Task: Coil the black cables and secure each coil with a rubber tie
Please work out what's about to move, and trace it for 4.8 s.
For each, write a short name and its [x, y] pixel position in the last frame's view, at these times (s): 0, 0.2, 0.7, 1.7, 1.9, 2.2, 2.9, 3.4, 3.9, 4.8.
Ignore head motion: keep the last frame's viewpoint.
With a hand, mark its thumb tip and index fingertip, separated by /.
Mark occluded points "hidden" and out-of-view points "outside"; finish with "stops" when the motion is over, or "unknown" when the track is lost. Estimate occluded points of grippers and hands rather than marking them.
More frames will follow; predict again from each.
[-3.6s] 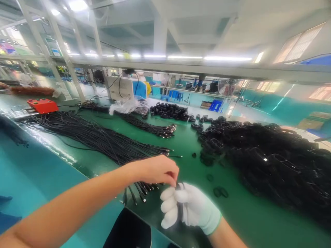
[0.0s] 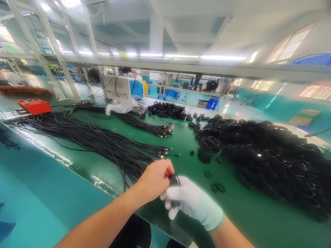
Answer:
black cable: [175, 189] [174, 189] [183, 183] [199, 180] [201, 176] [195, 169] [190, 176] [178, 180] [191, 182] [177, 175]
black rubber tie: [208, 174] [208, 174] [208, 174] [213, 172] [202, 171] [181, 169] [178, 185] [180, 192] [178, 191] hidden
left hand: [168, 180]/[171, 179] [169, 179]/[173, 179] [171, 179]/[173, 169] [204, 174]/[206, 172] [202, 169]/[201, 168] [180, 163]/[176, 170] [168, 190]/[170, 191] [177, 197]/[183, 178] [173, 183]/[173, 190] [172, 167]/[180, 164]
right hand: [167, 194]/[163, 190] [167, 195]/[163, 189] [179, 181]/[172, 179] [197, 184]/[182, 173] [198, 177]/[186, 169] [183, 171]/[185, 164] [185, 187]/[179, 174] [173, 194]/[172, 171] [184, 197]/[180, 176] [179, 179]/[171, 167]

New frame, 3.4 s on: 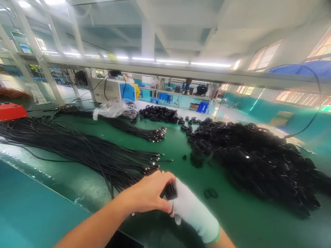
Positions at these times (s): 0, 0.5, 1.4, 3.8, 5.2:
black cable: [170, 191] [183, 194] [169, 185] hidden hidden
black cable: hidden hidden hidden [99, 153] [222, 173]
left hand: [169, 211]/[175, 188] [165, 195]/[165, 203] [164, 177]/[171, 172] [97, 136]/[103, 136] [159, 192]/[156, 198]
right hand: [165, 207]/[164, 181] [175, 212]/[171, 187] [170, 191]/[162, 177] [180, 149]/[178, 143] [221, 155]/[213, 149]

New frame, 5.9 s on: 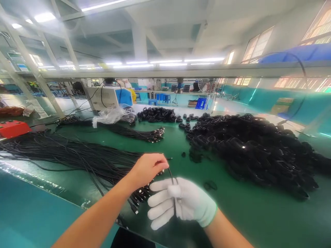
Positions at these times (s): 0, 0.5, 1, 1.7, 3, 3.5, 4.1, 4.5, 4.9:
black cable: [173, 189] [176, 192] [182, 184] [170, 198] [171, 190] [180, 175] [166, 197] [167, 201] [159, 194]
left hand: [166, 165]/[166, 171] [169, 194]/[165, 195] [155, 175]/[160, 178] [167, 189]/[164, 186] [155, 175]/[158, 182] [166, 187]/[165, 193] [164, 182]/[161, 183] [162, 183]/[163, 183] [158, 193]/[158, 190]
right hand: [173, 189]/[156, 188] [175, 182]/[162, 182] [187, 174]/[171, 169] [168, 193]/[155, 193] [172, 176]/[163, 169] [177, 165]/[172, 158] [161, 190]/[153, 190] [166, 195]/[157, 195] [156, 207]/[146, 218]

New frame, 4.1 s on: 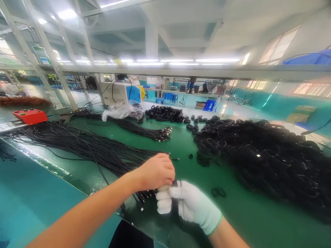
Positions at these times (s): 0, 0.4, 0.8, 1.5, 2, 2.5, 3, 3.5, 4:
black cable: [175, 198] [176, 202] [168, 194] [157, 221] [155, 234] [161, 210] [169, 192] [171, 192] [173, 192]
left hand: [172, 182]/[170, 183] [170, 183]/[172, 183] [166, 193]/[166, 189] [152, 209]/[163, 205] [155, 210]/[170, 213] [155, 196]/[170, 199] [162, 183]/[173, 181] [168, 183]/[169, 179] [166, 182]/[169, 181]
right hand: [170, 190]/[161, 189] [175, 196]/[165, 195] [167, 208]/[155, 218] outside [152, 220]/outside [148, 241]/[148, 187] [161, 212]/[155, 189] [165, 195]/[160, 192] [163, 198]/[160, 194]

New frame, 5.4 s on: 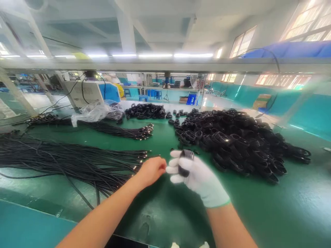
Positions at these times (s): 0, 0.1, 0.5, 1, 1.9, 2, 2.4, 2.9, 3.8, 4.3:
black cable: [185, 163] [181, 164] [177, 162] [160, 179] [151, 183] [153, 184] [160, 184] [160, 178] [150, 180] [164, 172]
black rubber tie: hidden hidden [162, 165] [145, 181] [153, 197] [157, 199] [150, 197] hidden hidden hidden
right hand: [178, 162]/[173, 155] [179, 161]/[172, 156] [166, 165]/[168, 157] [152, 192]/[147, 179] unknown

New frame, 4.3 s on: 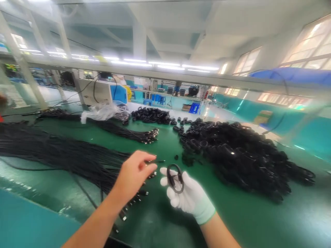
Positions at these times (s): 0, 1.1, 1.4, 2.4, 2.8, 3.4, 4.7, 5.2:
black cable: hidden [85, 197] [110, 179] [174, 163] [186, 182] [180, 189] [167, 195] [170, 189]
left hand: [154, 166]/[155, 160] [63, 185]/[74, 185] [97, 161]/[108, 159] [152, 167]/[155, 170] [161, 205]/[160, 209] unknown

